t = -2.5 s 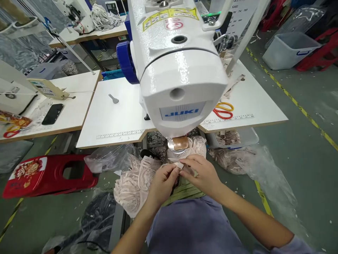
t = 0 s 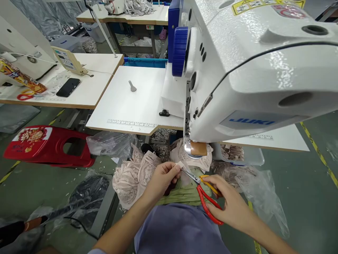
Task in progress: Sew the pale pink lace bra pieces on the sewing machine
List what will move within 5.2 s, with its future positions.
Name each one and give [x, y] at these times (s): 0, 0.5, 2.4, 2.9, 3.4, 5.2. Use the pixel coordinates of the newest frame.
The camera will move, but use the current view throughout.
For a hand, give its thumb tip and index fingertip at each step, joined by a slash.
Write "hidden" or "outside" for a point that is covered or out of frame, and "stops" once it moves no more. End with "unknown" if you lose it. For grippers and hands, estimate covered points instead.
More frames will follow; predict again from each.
red and yellow scissors: [204, 189] [210, 185] hidden hidden hidden [235, 120]
pale pink lace bra: [181, 173] [181, 174] [180, 155] [180, 156] [184, 159] [198, 171]
left hand: [181, 165]/[178, 175] [180, 163]/[177, 173] [195, 169]/[192, 149] [194, 167]/[192, 148] [194, 167]/[192, 148] [211, 208]/[207, 176]
right hand: [208, 199]/[200, 183] [213, 188]/[203, 177] unknown

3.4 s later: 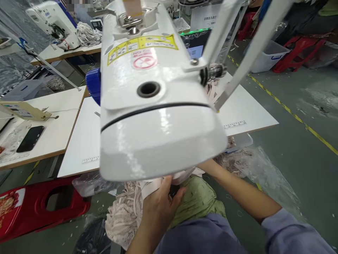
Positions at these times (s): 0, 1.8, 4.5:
pale pink lace bra: [164, 183] [182, 190] [193, 161]
left hand: [178, 188]/[170, 166] [210, 225]/[193, 192] [183, 177]/[181, 163]
right hand: [172, 144]/[170, 145] [193, 180]/[197, 189] [216, 154]/[213, 154]

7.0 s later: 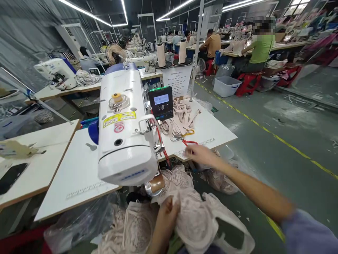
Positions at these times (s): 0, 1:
pale pink lace bra: [196, 219] [190, 217]
left hand: [181, 200]/[183, 203] [178, 200]/[182, 195]

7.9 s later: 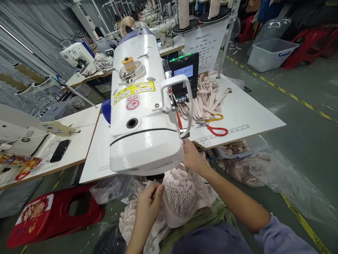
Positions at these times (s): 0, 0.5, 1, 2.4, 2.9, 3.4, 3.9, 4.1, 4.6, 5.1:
pale pink lace bra: [181, 194] [216, 204] [206, 205] [179, 222] [182, 221] [181, 212] [185, 202] [184, 207] [184, 205] [182, 192]
pale pink bra strap: hidden [244, 183] [217, 171] [180, 202] [177, 206] [178, 201] [181, 192] [180, 193] [184, 192] [176, 172]
left hand: [160, 184]/[162, 194] [208, 230]/[199, 238] [221, 213]/[220, 206] [172, 207]/[177, 208] [171, 207]/[176, 212] [175, 196]/[179, 199] [176, 203]/[181, 201] [176, 203]/[181, 201] [177, 196]/[181, 191] [168, 184]/[172, 178]
right hand: [174, 150]/[173, 151] [262, 137]/[274, 147] [211, 147]/[220, 147] [183, 213]/[183, 215] [180, 217]/[182, 222] [180, 206]/[175, 209] [182, 187]/[181, 192] [182, 192]/[182, 199] [184, 197]/[182, 201] [177, 175]/[184, 183]

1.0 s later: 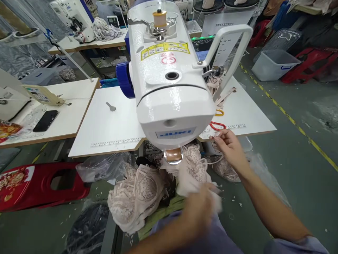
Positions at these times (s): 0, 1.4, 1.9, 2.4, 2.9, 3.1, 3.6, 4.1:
pale pink lace bra: [198, 187] [174, 198] [177, 197] [177, 189] [182, 181] [182, 185] [182, 183] [181, 172]
pale pink bra strap: [214, 159] [176, 182] [173, 184] [175, 179] [179, 172] [179, 172] [182, 173] [177, 154]
left hand: [211, 194]/[210, 189] [168, 184]/[172, 186] [168, 184]/[172, 190] [173, 176]/[176, 179] [174, 181]/[179, 180] [176, 180]/[181, 179] [176, 175]/[180, 171] [169, 163]/[171, 159]
right hand: [214, 135]/[221, 137] [179, 190]/[178, 192] [176, 193]/[176, 198] [177, 184]/[172, 186] [181, 168]/[178, 173] [180, 172]/[180, 178] [181, 177]/[179, 180] [178, 157]/[184, 164]

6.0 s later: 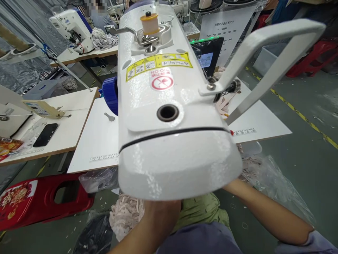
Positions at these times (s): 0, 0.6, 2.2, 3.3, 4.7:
red and yellow scissors: [231, 131] [231, 131] hidden [234, 145] [187, 211]
pale pink lace bra: [197, 188] [192, 187] [174, 203] [197, 204] [173, 210]
left hand: [176, 181]/[180, 175] [175, 187]/[176, 179] [164, 191]/[168, 191] [175, 191]/[176, 191] [169, 190]/[169, 199]
right hand: [184, 161]/[174, 156] [187, 166]/[182, 152] [171, 191]/[166, 184] [232, 152]/[229, 148] [194, 211]/[185, 197]

